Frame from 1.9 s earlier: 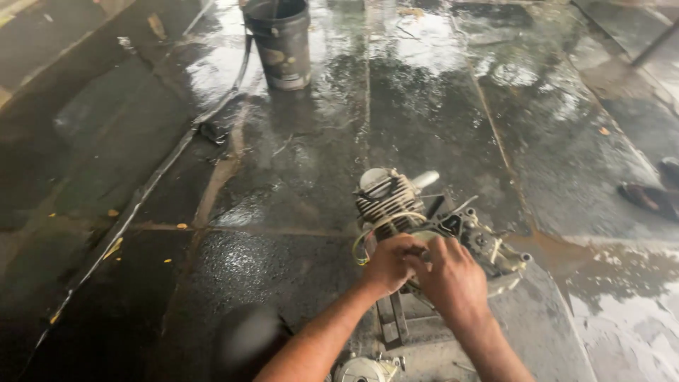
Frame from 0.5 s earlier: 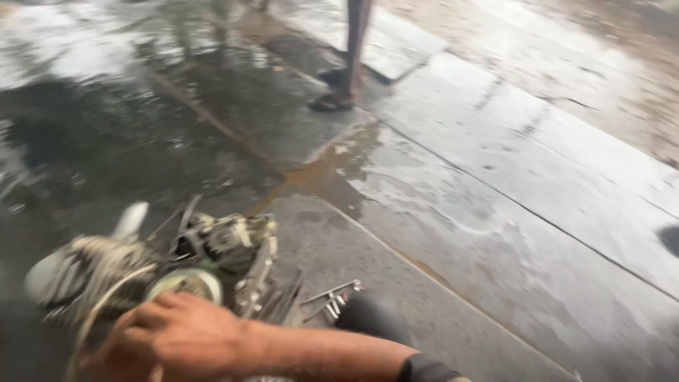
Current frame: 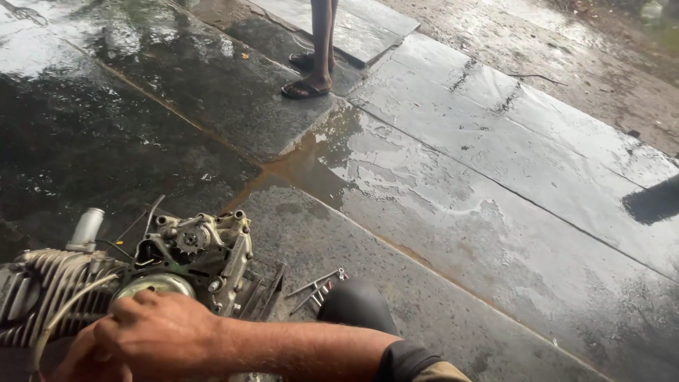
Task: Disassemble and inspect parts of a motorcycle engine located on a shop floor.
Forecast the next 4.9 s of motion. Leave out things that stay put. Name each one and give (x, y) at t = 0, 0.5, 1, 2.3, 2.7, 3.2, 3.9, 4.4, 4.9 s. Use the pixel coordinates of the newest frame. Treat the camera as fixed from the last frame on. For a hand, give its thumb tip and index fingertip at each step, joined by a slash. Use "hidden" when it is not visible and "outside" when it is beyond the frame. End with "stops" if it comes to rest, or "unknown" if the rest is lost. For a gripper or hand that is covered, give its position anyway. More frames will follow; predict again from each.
threaded steel puller bolt: hidden hidden (131, 313) (126, 332) (134, 311) (147, 312) (137, 314) (138, 310) (142, 314)
left hand: (103, 324)/(116, 297) (141, 331)/(128, 309) (156, 310)/(131, 294) (150, 307)/(150, 293) (159, 303)/(148, 298) (163, 301)/(151, 299) (155, 300)/(152, 297) (167, 297)/(154, 296) (167, 305)/(154, 298)
right hand: (122, 371)/(109, 329) (145, 354)/(111, 333) (122, 335)/(78, 322) (144, 321)/(111, 322) (137, 333)/(147, 307) (134, 335)/(138, 304) (139, 327)/(149, 310) (138, 331)/(147, 304) (133, 337)/(126, 310)

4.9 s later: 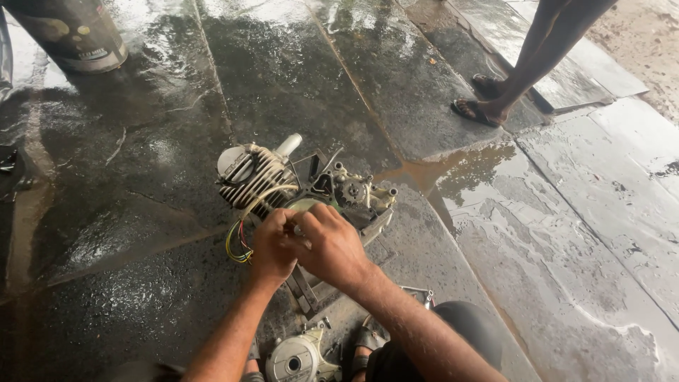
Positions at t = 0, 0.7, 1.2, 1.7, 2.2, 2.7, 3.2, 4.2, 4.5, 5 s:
threaded steel puller bolt: (296, 230) (289, 224) (292, 225) (284, 226) (281, 236) (281, 235) (281, 236) (280, 239) (284, 229) (281, 234)
left hand: (307, 234)/(303, 224) (301, 221)/(301, 213) (304, 224)/(295, 218) (302, 222)/(295, 219) (295, 224)/(299, 214) (297, 227)/(302, 215) (297, 228)/(299, 213) (296, 227)/(302, 218) (301, 223)/(300, 219) (294, 226)/(303, 216)
right hand: (290, 243)/(296, 220) (290, 236)/(302, 225) (285, 239)/(301, 224) (285, 241)/(289, 219) (292, 241)/(278, 225) (297, 244)/(282, 223) (284, 240)/(291, 227) (293, 243)/(285, 226) stops

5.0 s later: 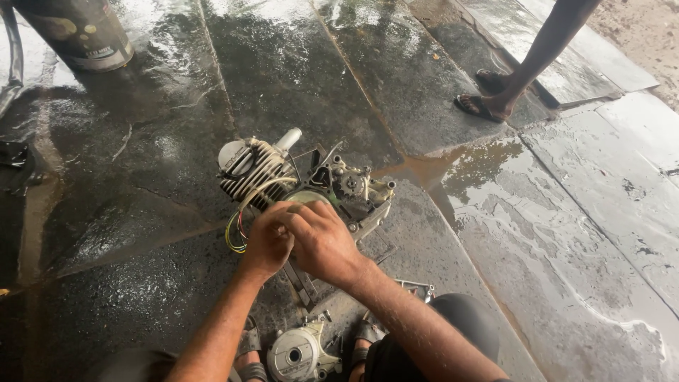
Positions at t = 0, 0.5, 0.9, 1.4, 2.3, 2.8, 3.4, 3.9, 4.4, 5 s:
threaded steel puller bolt: (282, 228) (286, 223) (285, 220) (282, 231) (286, 218) (284, 222) (286, 229) (282, 230) (285, 229) (131, 162)
left hand: (296, 221)/(304, 211) (295, 215)/(299, 208) (300, 215)/(297, 213) (297, 220)/(304, 210) (295, 220)/(295, 213) (302, 214)/(298, 215) (301, 215)/(299, 217) (296, 220)/(299, 215) (301, 217)/(301, 209) (124, 147)/(142, 153)
right hand: (297, 234)/(282, 217) (286, 229)/(292, 221) (285, 232)/(287, 212) (294, 235)/(278, 213) (290, 232)/(294, 212) (281, 235)/(283, 213) (283, 232)/(281, 211) (293, 237)/(274, 209) (299, 231)/(280, 209) outside/(246, 365)

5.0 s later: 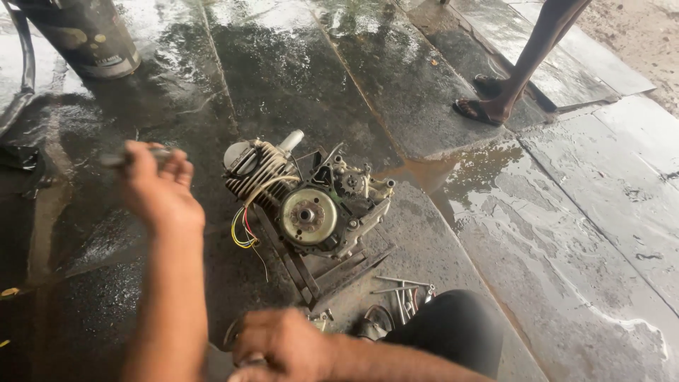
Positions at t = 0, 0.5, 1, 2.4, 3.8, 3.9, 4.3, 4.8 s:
threaded steel puller bolt: (136, 158) (115, 193) (119, 193) (122, 186) (127, 182) (129, 183) (144, 186) (142, 186)
left hand: (130, 143)/(147, 149) (99, 180)/(127, 185) (110, 178)/(133, 186) (115, 175)/(134, 179) (122, 168)/(137, 175) (125, 170)/(141, 178) (140, 172)/(153, 177) (138, 173)/(151, 178)
right hand: (236, 379)/(247, 357) outside/(167, 361) outside/(171, 359) outside/(143, 354) outside/(133, 346) outside/(149, 310) outside/(160, 331) outside/(181, 338)

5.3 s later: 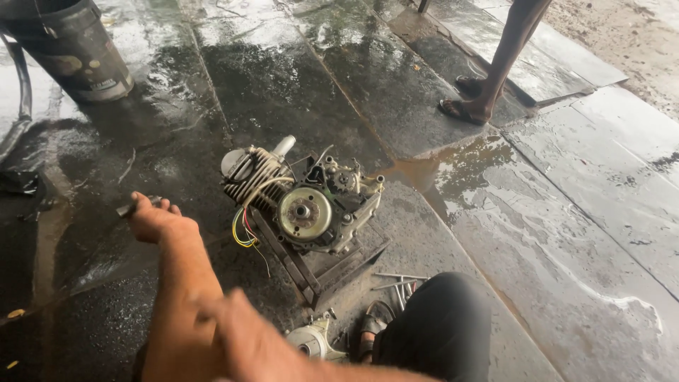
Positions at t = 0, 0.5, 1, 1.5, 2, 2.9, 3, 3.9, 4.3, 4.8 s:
threaded steel puller bolt: (139, 206) (139, 202) (185, 189) (175, 194) (154, 190) (155, 183) (156, 185) (198, 175) (193, 158) (222, 180)
left hand: (131, 196)/(146, 199) (133, 191)/(146, 196) (179, 179)/(190, 182) (169, 182)/(182, 189) (158, 164)/(172, 165) (141, 173)/(158, 175) (142, 176)/(160, 177) (193, 162)/(203, 164) (187, 154)/(195, 152) (219, 183)/(224, 160)
right hand: outside/(203, 292) outside/(199, 305) outside (44, 305)/(51, 230) (197, 341)/(176, 288) (187, 136)/(193, 140) unknown

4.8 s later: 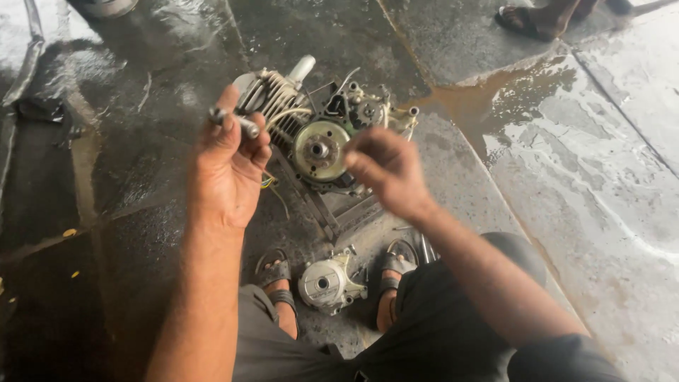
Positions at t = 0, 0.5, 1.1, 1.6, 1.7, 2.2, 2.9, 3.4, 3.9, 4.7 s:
threaded steel puller bolt: (234, 121) (251, 147) (267, 157) (270, 163) (276, 165) (283, 174) (292, 181) (292, 185) (291, 185) (292, 173)
left hand: (230, 124)/(237, 96) (252, 139)/(242, 136) (284, 154)/(261, 146) (287, 162)/(261, 151) (292, 166)/(265, 151) (301, 177)/(277, 151) (299, 191)/(287, 164) (305, 196)/(288, 174) (306, 193)/(292, 179) (307, 174)/(291, 159)
right hand: (348, 157)/(350, 151) (305, 204)/(300, 152) (310, 187)/(302, 151) (327, 176)/(318, 164) (326, 176)/(315, 163) (328, 181)/(318, 164) (327, 182)/(322, 175) (327, 184)/(321, 176) (325, 188)/(322, 178) (325, 190)/(330, 183)

